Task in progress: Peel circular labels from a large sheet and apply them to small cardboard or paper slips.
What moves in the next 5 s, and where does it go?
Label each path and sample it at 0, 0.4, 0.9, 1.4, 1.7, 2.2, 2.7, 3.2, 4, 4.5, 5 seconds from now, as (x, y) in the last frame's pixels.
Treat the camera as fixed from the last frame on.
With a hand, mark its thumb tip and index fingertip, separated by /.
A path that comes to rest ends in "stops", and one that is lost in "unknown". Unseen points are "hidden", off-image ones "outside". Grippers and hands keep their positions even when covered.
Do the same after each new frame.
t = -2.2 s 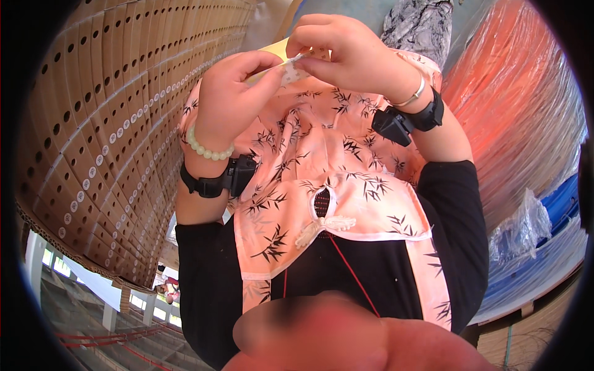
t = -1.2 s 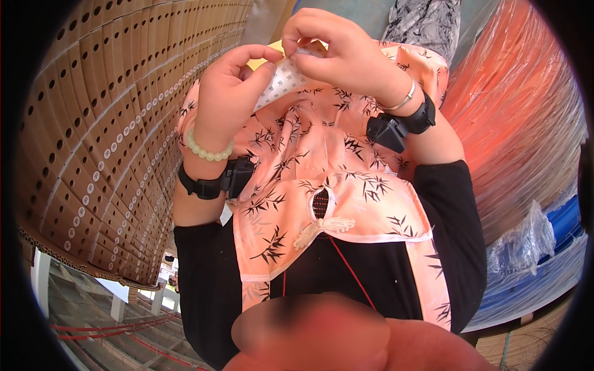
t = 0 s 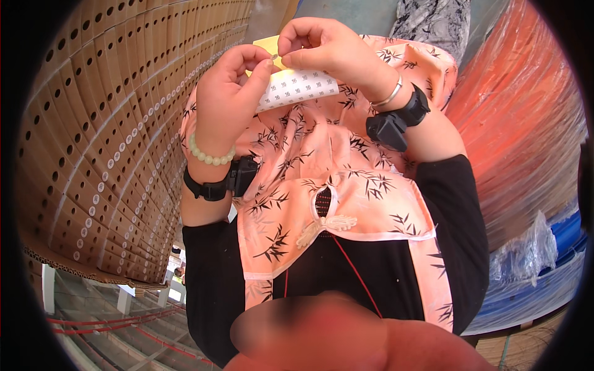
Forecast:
yellow-backed sheet of round number labels: (290, 80) (288, 80) (289, 82) (291, 82) (296, 94) (295, 100) (295, 103) (294, 106) (299, 112) (283, 80) (284, 57)
small round white label: (275, 58) (274, 58) (276, 58) (277, 12) (257, 17) (249, 41) (250, 41) hidden hidden hidden hidden
left hand: (268, 63)/(270, 58) (266, 68)/(267, 59) (267, 73)/(267, 60) (275, 92)/(275, 81) (275, 107)/(275, 93) (278, 107)/(275, 95) (276, 108)/(278, 95) (278, 114)/(279, 100) (285, 115)/(284, 101) (283, 119)/(279, 106) (278, 75)/(275, 69)
right hand: (283, 62)/(281, 56) (282, 60)/(279, 58) (283, 61)/(279, 62) (278, 11)/(280, 15) (256, 16)/(258, 21) (251, 38)/(250, 39) (256, 39)/(253, 40) (258, 41)/(253, 40) (249, 69)/(255, 41) (277, 21)/(267, 20) (314, 68)/(310, 57)

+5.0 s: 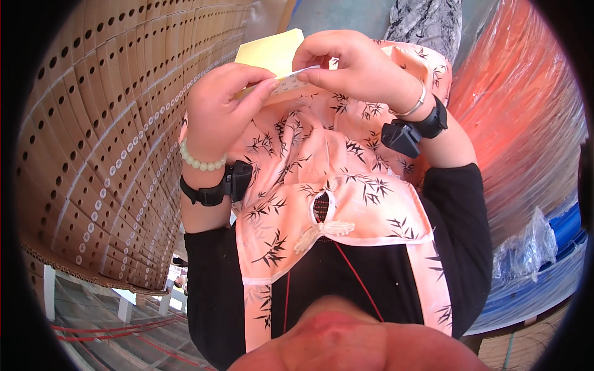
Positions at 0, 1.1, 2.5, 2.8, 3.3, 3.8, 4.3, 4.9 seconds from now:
yellow-backed sheet of round number labels: (277, 67) (303, 66) (290, 90) (291, 89) (286, 85) (293, 104) (299, 106) (302, 109)
small round white label: hidden hidden (279, 67) (278, 66) (271, 33) (248, 37) (248, 47) hidden
left hand: (272, 84)/(269, 78) (293, 67)/(292, 65) (272, 74)/(272, 69) (273, 72)/(272, 68) (260, 76)/(260, 68) (266, 101)/(263, 89) (277, 101)/(275, 91) (278, 103)/(278, 92)
right hand: (306, 76)/(302, 65) (313, 62)/(310, 57) (284, 64)/(280, 56) (283, 69)/(281, 68) (273, 35)/(273, 36) (250, 35)/(251, 37) (251, 43)/(249, 45) (252, 44)/(251, 45)

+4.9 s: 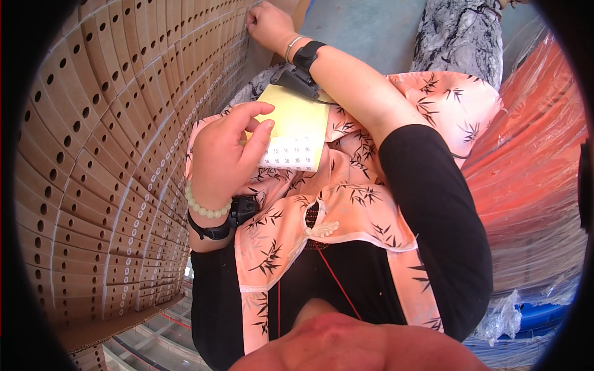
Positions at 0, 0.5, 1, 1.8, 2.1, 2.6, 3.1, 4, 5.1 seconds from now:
yellow-backed sheet of round number labels: (293, 129) (294, 129) (293, 127) (248, 97) (252, 112) (258, 121) (267, 115) (265, 112) (284, 125)
small round white label: hidden hidden hidden hidden hidden hidden (240, 90) (233, 101) (249, 18)
left hand: (268, 125)/(267, 111) (270, 127)/(269, 114) (277, 141)/(274, 121) (237, 102)/(234, 93) (236, 103)/(238, 95) (246, 106)/(241, 87) (244, 110)/(238, 89) (237, 108)/(233, 87) (274, 141)/(270, 124)
right hand: (249, 22)/(248, 23) (255, 33)/(256, 32) (262, 23)/(256, 21) (254, 88)/(247, 82) (255, 89)/(248, 88) (251, 95)/(250, 92) (239, 85)/(239, 76) (241, 88)/(247, 83) (249, 17)/(248, 21)

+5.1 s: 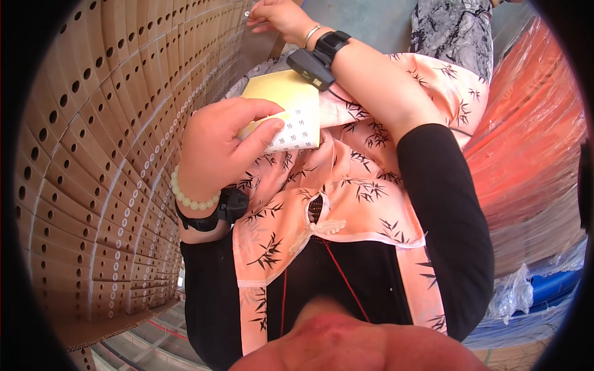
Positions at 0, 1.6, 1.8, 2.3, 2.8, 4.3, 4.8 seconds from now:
yellow-backed sheet of round number labels: (288, 111) (281, 107) (282, 107) (283, 108) (283, 109) (260, 100) (259, 105)
small round white label: (247, 14) (239, 29) (240, 28) (240, 28) (243, 27) hidden hidden
right hand: (247, 13)/(246, 17) (239, 29)/(239, 31) (238, 28)/(238, 30) (239, 27)/(240, 30) (243, 26)/(241, 29) (271, 76)/(263, 71) (259, 81)/(251, 75)

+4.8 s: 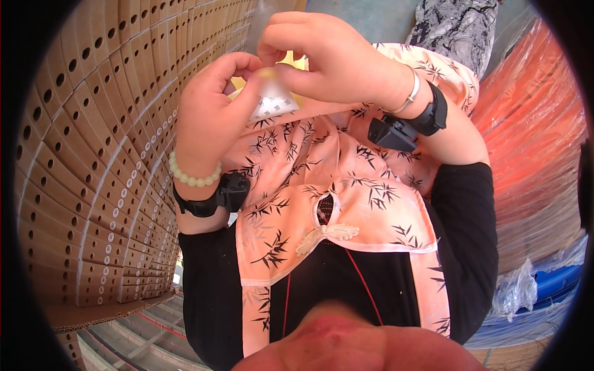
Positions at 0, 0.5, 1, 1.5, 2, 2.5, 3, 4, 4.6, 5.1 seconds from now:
yellow-backed sheet of round number labels: (276, 95) (273, 95) (274, 91) (275, 90) (281, 92) (282, 98) (283, 97) (287, 99) (289, 98) (292, 99)
small round white label: hidden (259, 68) (257, 54) (259, 51) (255, 13) (249, 25) (247, 23) hidden hidden hidden
left hand: (260, 80)/(257, 68) (254, 78)/(251, 72) (247, 74)/(249, 55) (248, 76)/(249, 55) (251, 85)/(252, 68) (256, 86)/(260, 69) (258, 88)/(261, 72) (263, 93)/(265, 75) (265, 95)/(267, 81) (273, 104)/(270, 89)
right hand: (279, 69)/(271, 63) (267, 66)/(260, 53) (260, 55)/(262, 55) (260, 51)/(261, 54) (256, 11)/(258, 15) (251, 24)/(253, 27) (250, 22)/(250, 25) (258, 19)/(263, 20) (254, 22)/(251, 28) (271, 24)/(268, 29)

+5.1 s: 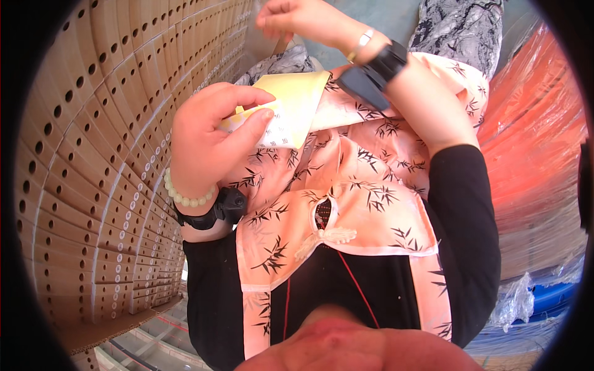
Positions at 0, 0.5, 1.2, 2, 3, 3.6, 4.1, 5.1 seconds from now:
yellow-backed sheet of round number labels: (286, 111) (268, 62) (262, 9) (244, 45) (269, 58) (264, 67) (268, 70) (271, 53)
left hand: (266, 118)/(262, 102) (252, 51)/(262, 39) (216, 17)/(226, 3) (238, 45)/(228, 8) (244, 67)/(240, 43) (260, 78)/(256, 61) (255, 80)/(247, 69) (209, 65)/(210, 46)
right hand: (263, 25)/(261, 30) (294, 41)/(294, 28) outside (263, 54)/(272, 25) (300, 65)/(295, 42) (292, 76)/(293, 58) (297, 76)/(303, 62) (318, 44)/(316, 34)

